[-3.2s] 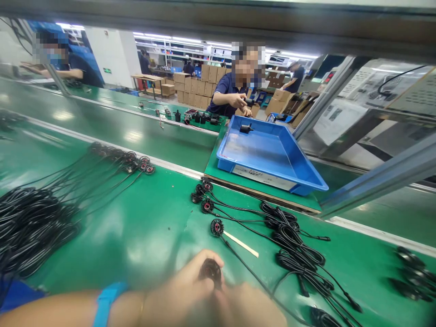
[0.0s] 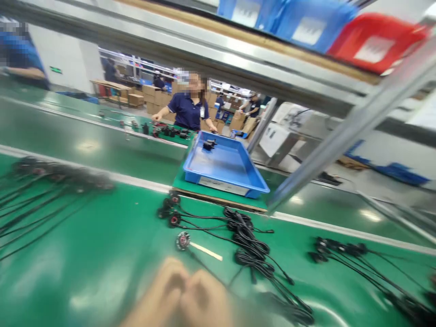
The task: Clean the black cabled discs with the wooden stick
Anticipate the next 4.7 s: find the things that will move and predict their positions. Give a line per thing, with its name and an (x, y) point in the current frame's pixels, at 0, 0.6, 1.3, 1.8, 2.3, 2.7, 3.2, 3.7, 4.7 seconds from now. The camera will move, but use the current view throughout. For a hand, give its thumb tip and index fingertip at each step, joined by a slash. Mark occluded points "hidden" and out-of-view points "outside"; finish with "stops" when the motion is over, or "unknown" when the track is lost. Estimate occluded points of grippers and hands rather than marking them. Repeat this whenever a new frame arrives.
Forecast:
black cabled disc: hidden hidden (178, 269) (180, 277) (178, 274) (175, 276) (172, 271) (178, 281) (170, 280)
wooden stick: (206, 251) (206, 251) (225, 251) (202, 280) (200, 286) (200, 276) (198, 284) (195, 280) (188, 270)
right hand: (179, 296)/(182, 295) (209, 251)/(207, 246) (218, 257)/(216, 249) (196, 282)/(194, 281) (192, 279)/(194, 288) (189, 268)/(191, 279) (190, 280)/(189, 285) (185, 281)/(183, 290) (185, 272)/(180, 280)

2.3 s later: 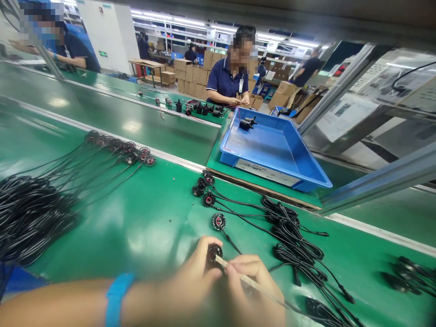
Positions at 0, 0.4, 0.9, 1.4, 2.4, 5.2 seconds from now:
wooden stick: (243, 277) (242, 268) (244, 280) (239, 274) (231, 262) (273, 301)
left hand: (217, 271)/(221, 248) (213, 270)/(221, 248) (219, 264)/(218, 242) (218, 274)/(224, 259) (216, 272)/(221, 256) unknown
right hand: (232, 266)/(233, 274) (228, 254)/(229, 263) (231, 267)/(230, 272) (225, 266)/(223, 274) (224, 257)/(220, 264) unknown

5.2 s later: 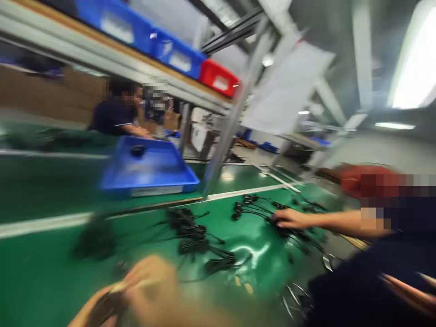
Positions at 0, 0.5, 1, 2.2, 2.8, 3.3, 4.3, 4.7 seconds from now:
black cabled disc: hidden (115, 299) (116, 300) (108, 297) (113, 300) (113, 303) (110, 307) (111, 314)
wooden stick: (136, 284) (133, 301) (138, 299) (134, 297) (152, 284) (148, 282) (161, 249) (161, 249)
right hand: (245, 237)/(232, 237) (132, 304)/(127, 301) (126, 300)/(120, 305) (118, 300)/(122, 306) (128, 298)/(124, 305) (124, 298)/(123, 304) (129, 306)/(122, 303) (129, 310)/(126, 315)

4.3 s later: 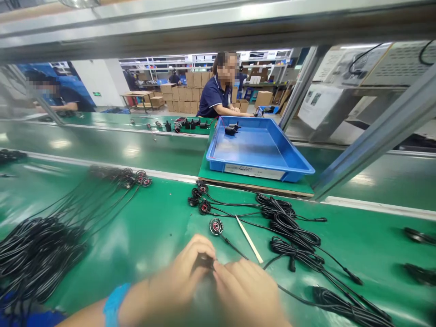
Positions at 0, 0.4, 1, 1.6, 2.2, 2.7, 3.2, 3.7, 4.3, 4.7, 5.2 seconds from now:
black cabled disc: (204, 262) (205, 268) (206, 266) (190, 299) hidden hidden hidden hidden hidden hidden hidden
black cabled disc: (216, 227) (216, 227) (216, 227) (212, 232) (210, 251) (212, 257) (211, 260) (208, 243) (211, 249) (214, 252) (211, 254)
left hand: (206, 264)/(216, 259) (209, 281)/(211, 271) (209, 271)/(214, 273) (215, 246)/(217, 225) (206, 251)/(217, 239) (207, 253)/(220, 244) (210, 247)/(223, 263) (204, 240)/(211, 231) (213, 261)/(211, 242) (215, 265)/(217, 235) (215, 255)/(218, 244)
right hand: (218, 274)/(213, 267) (218, 277)/(216, 280) (221, 274)/(222, 281) (228, 251)/(226, 253) (223, 277)/(215, 254) (222, 275)/(217, 263) (218, 281)/(209, 266) (226, 263)/(223, 263) (231, 269)/(227, 268) (227, 268)/(227, 272) (219, 270)/(219, 274)

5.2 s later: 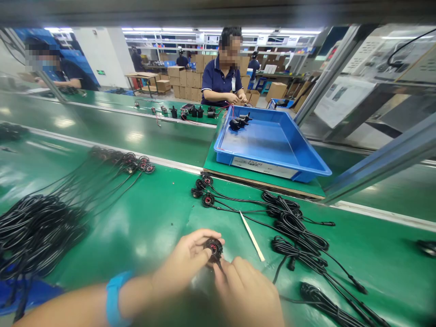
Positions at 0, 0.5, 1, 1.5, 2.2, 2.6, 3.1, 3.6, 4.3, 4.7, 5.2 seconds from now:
black cabled disc: (213, 249) (211, 253) (213, 254) (215, 257) (214, 260) (213, 260) (212, 254) (211, 252) (207, 252) stops
left hand: (218, 250)/(221, 239) (215, 255)/(223, 244) (216, 251)/(225, 245) (218, 253)/(226, 248) (217, 265)/(227, 250) (214, 265)/(227, 255) (216, 260)/(223, 243) (211, 258)/(220, 237) (209, 254)/(218, 247) (209, 258)/(215, 252) (208, 257)/(214, 253)
right hand: (221, 265)/(220, 269) (219, 268)/(218, 269) (222, 269)/(220, 271) (223, 271)/(223, 281) (223, 273)/(226, 284) (219, 276)/(220, 284) (220, 266)/(225, 277) (220, 265)/(220, 265) (218, 265)/(220, 263) (220, 267)/(217, 267) (219, 269)/(215, 264)

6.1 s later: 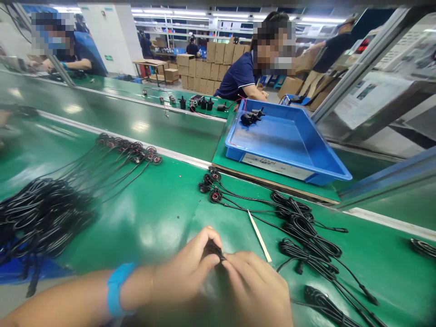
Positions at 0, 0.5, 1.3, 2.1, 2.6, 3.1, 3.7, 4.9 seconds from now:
black cabled disc: (213, 251) (217, 259) (216, 252) (219, 257) (218, 244) (215, 243) (216, 244) (216, 256)
wooden stick: (259, 235) (259, 235) (259, 235) (259, 235) (259, 235) (254, 237) (244, 262) (237, 254)
left hand: (214, 255)/(220, 250) (217, 265)/(226, 265) (218, 259)/(225, 255) (222, 275)/(230, 265) (225, 255)/(227, 234) (223, 252)/(226, 237) (231, 258)/(226, 245) (216, 274)/(226, 265)
right hand: (230, 266)/(220, 262) (230, 271)/(228, 276) (228, 264)/(224, 265) (225, 266)/(226, 270) (231, 250)/(227, 257) (255, 239)/(252, 234) (232, 256)/(230, 252) (232, 256)/(225, 257)

